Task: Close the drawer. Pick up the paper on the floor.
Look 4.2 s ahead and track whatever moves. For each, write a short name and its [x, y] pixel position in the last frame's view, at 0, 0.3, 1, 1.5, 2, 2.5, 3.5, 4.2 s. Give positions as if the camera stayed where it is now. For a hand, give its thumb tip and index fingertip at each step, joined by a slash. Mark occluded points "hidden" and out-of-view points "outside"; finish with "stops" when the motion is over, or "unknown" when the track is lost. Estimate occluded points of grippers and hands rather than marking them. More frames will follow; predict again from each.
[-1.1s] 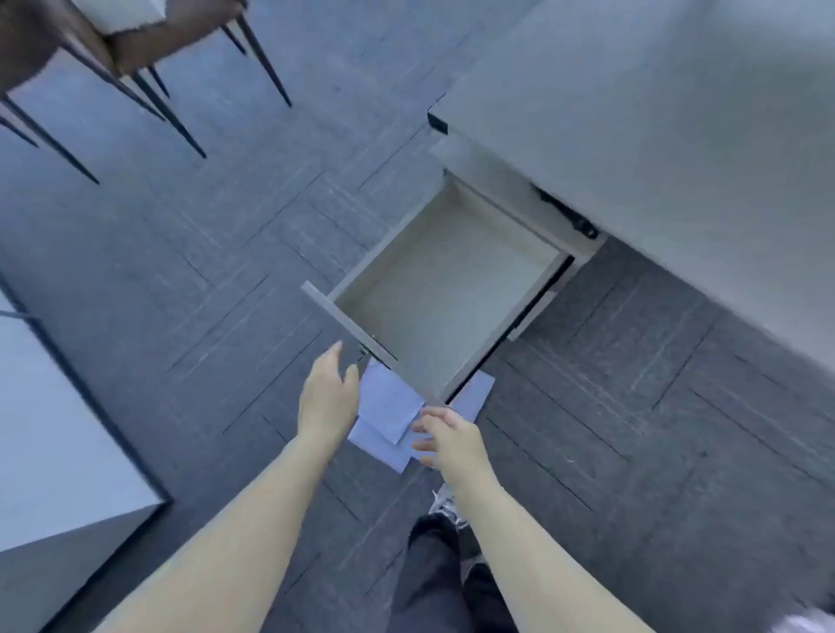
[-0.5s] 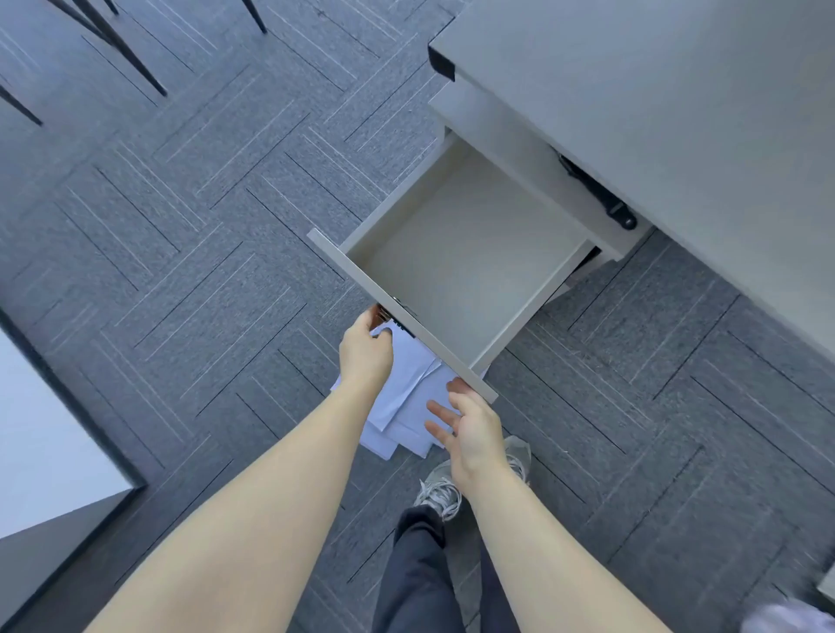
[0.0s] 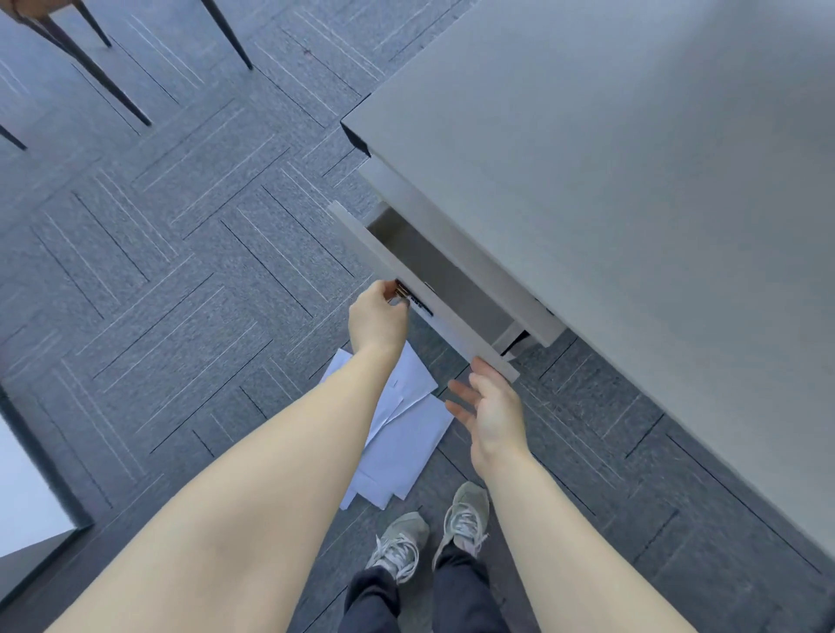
grey cabinet drawer: [431, 287] [450, 278] stops
stack of white paper sheets: [395, 424] [395, 424] [395, 424] [395, 424] [395, 424] [384, 414] [394, 425] [365, 373]
left hand: [400, 301]/[400, 286] [434, 277]/[425, 261] [434, 276]/[425, 272] [304, 387]/[309, 383] [305, 408]/[297, 393] [337, 386]/[333, 382] [349, 428]/[350, 420] [281, 415]/[288, 402]
right hand: [475, 381]/[474, 356] [505, 357]/[503, 324] [507, 352]/[501, 324] [403, 395]/[399, 386] [368, 449]/[379, 446] [375, 425]/[374, 430] [388, 449]/[400, 454] [348, 432]/[357, 422]

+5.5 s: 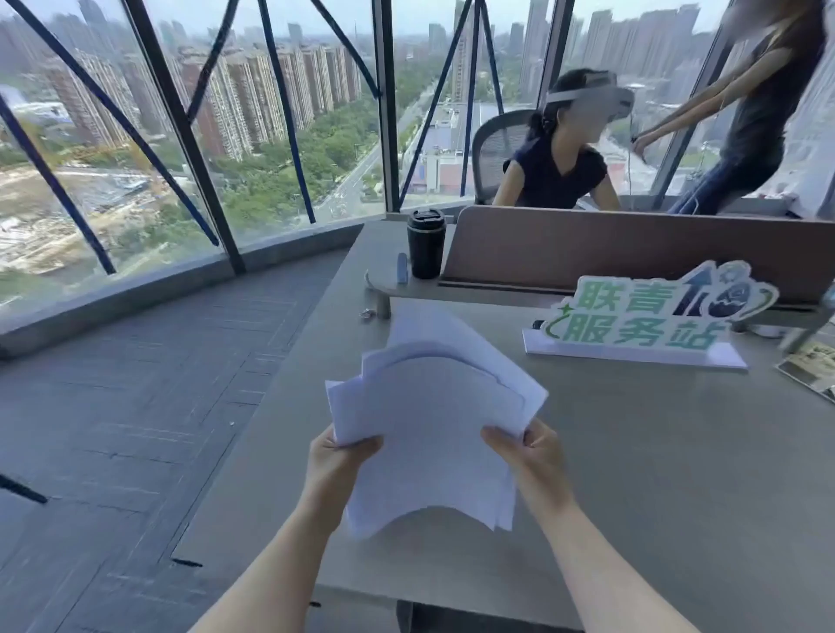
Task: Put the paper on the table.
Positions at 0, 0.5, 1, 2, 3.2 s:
stack of white paper sheets: [431, 424] [437, 391] [441, 381] [442, 418] [357, 395]
left hand: [385, 443]/[380, 435] [396, 384]/[389, 385] [357, 346]/[348, 304] [373, 421]/[373, 413] [288, 388]/[272, 382]
right hand: [483, 435]/[485, 422] [493, 356]/[532, 321] [498, 357]/[494, 357] [493, 438]/[490, 420] [405, 388]/[422, 404]

